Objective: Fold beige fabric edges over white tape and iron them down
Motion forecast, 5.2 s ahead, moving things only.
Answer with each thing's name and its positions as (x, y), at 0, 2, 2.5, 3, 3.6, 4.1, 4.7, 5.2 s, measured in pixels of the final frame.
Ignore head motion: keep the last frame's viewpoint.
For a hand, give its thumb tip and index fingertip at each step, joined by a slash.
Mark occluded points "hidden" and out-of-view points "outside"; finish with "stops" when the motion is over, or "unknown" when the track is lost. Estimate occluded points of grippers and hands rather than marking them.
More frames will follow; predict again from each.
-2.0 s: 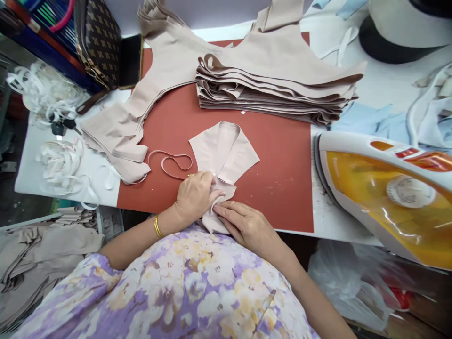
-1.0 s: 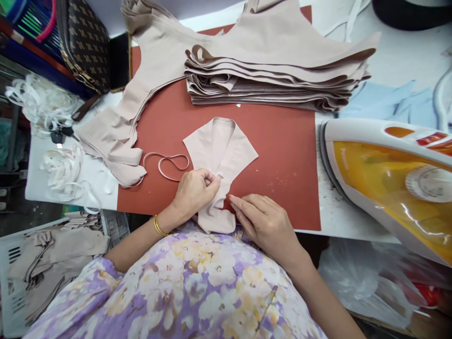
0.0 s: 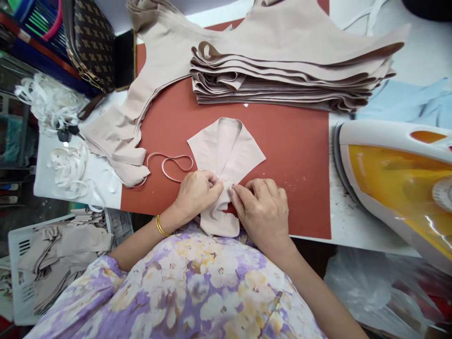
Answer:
yellow and white iron: (404, 184) hidden (286, 226) (288, 226) (273, 215) (267, 218) (272, 243) (272, 243)
beige fabric piece: (225, 169) (225, 171) (224, 169) (223, 169) (222, 159) (222, 159) (211, 170) (213, 167)
left hand: (220, 182)/(217, 190) (219, 183)/(215, 191) (218, 182)/(215, 191) (216, 183)/(215, 189) (237, 199)/(237, 184) (217, 199)/(214, 182) (179, 217)/(188, 214) (183, 186)/(187, 186)

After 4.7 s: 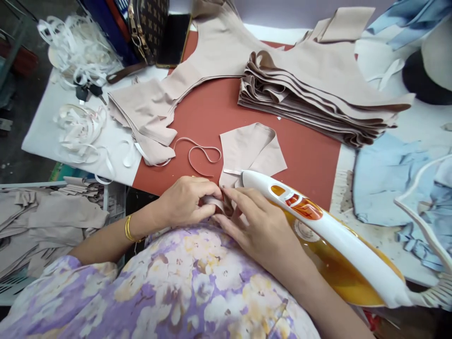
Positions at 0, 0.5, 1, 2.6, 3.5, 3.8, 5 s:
yellow and white iron: (318, 235) (318, 235) (293, 222) (294, 212) (293, 205) (292, 199) (287, 198)
left hand: (209, 201)/(217, 200) (223, 172)/(220, 174) (237, 173)/(231, 178) (233, 174)/(230, 180) (226, 173)/(223, 178) (226, 173)/(223, 179) (222, 174)/(221, 178)
right hand: (225, 214)/(223, 194) (230, 202)/(230, 213) (300, 217)/(287, 187) (311, 220)/(286, 187) (319, 219)/(283, 183) (316, 212)/(280, 175) (317, 210)/(274, 175)

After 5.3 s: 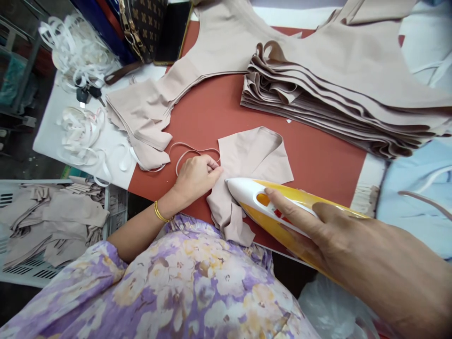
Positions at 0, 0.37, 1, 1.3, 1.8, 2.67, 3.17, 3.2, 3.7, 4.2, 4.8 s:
yellow and white iron: (286, 217) (287, 216) (287, 215) (287, 214) (286, 215) (280, 212) (267, 210) (271, 213) (284, 214) (289, 209) (326, 218)
left hand: (219, 170)/(217, 173) (220, 168)/(218, 173) (216, 162)/(220, 167) (222, 170)/(219, 176) (220, 170)/(218, 179) (219, 170)/(218, 178) (198, 155)/(196, 160) (192, 155)/(190, 159) (239, 203)/(240, 177) (236, 188)/(230, 174) (229, 188)/(226, 185)
right hand: (321, 230)/(271, 194) (320, 230)/(271, 195) (326, 229)/(270, 193) (325, 227)/(269, 195) (325, 227)/(269, 193) (316, 223)/(263, 189) (291, 218)/(257, 184) (294, 220)/(261, 186) (282, 214)/(253, 184) (295, 215)/(276, 180) (317, 224)/(334, 193)

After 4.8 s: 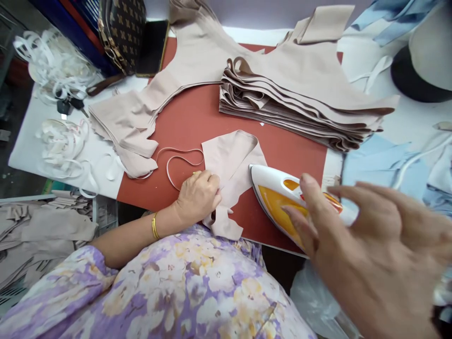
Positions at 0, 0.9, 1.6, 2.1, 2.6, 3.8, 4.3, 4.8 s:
yellow and white iron: (297, 207) (326, 228) (326, 228) (326, 228) (311, 220) (278, 226) (286, 227) (269, 204)
beige fabric piece: (228, 174) (226, 168) (225, 169) (226, 171) (230, 175) (228, 173) (226, 174) (230, 164)
left hand: (215, 189)/(213, 186) (211, 184)/(213, 181) (210, 181)/(212, 181) (212, 185)/(216, 185) (225, 205)/(223, 194) (208, 166)/(206, 167) (207, 159)/(209, 162) (214, 160)/(219, 158)
right hand: (289, 213)/(297, 184) (217, 184)/(213, 181) (217, 186)/(209, 182) (216, 194)/(211, 189) (318, 212)/(317, 179) (307, 233)/(266, 201) (321, 240)/(276, 207) (272, 204)/(234, 182)

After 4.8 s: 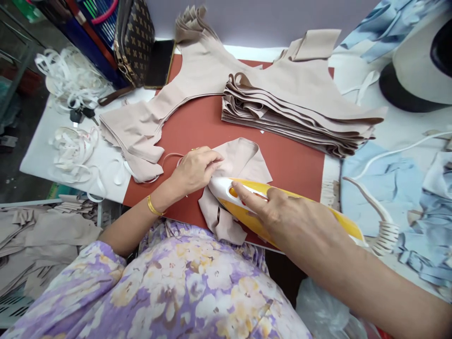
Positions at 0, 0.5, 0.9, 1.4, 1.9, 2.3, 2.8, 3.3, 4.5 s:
yellow and white iron: (272, 207) (281, 207) (279, 207) (279, 208) (277, 205) (279, 202) (277, 201) (284, 224) (290, 227)
left hand: (219, 166)/(223, 164) (230, 200)/(227, 184) (231, 196)/(226, 184) (232, 193)/(228, 184) (232, 192)/(226, 180) (232, 189)/(226, 177) (237, 186)/(230, 173) (225, 161)/(230, 156) (210, 170)/(212, 166)
right hand: (275, 208)/(237, 187) (274, 210)/(231, 187) (265, 207)/(234, 188) (269, 209)/(234, 190) (264, 202)/(234, 181) (268, 201)/(232, 177) (266, 196)/(234, 170) (309, 235)/(268, 200) (314, 233)/(273, 199)

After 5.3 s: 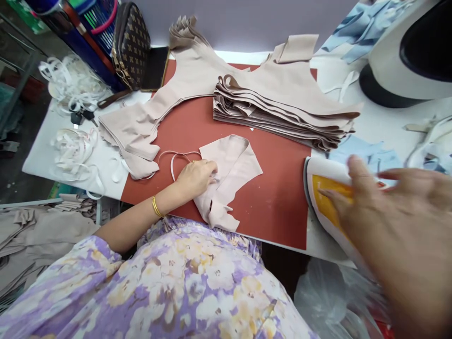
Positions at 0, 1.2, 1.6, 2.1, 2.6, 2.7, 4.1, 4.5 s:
beige fabric piece: (225, 177) (229, 138) (231, 143) (230, 144) (230, 144) (231, 144) (316, 33) (279, 72)
left hand: (212, 179)/(215, 174) (202, 104)/(199, 102) (218, 143)/(219, 142) (222, 154)/(223, 151) (221, 154)/(224, 151) (222, 154)/(226, 150) (220, 34)/(224, 32) (167, 98)/(168, 79)

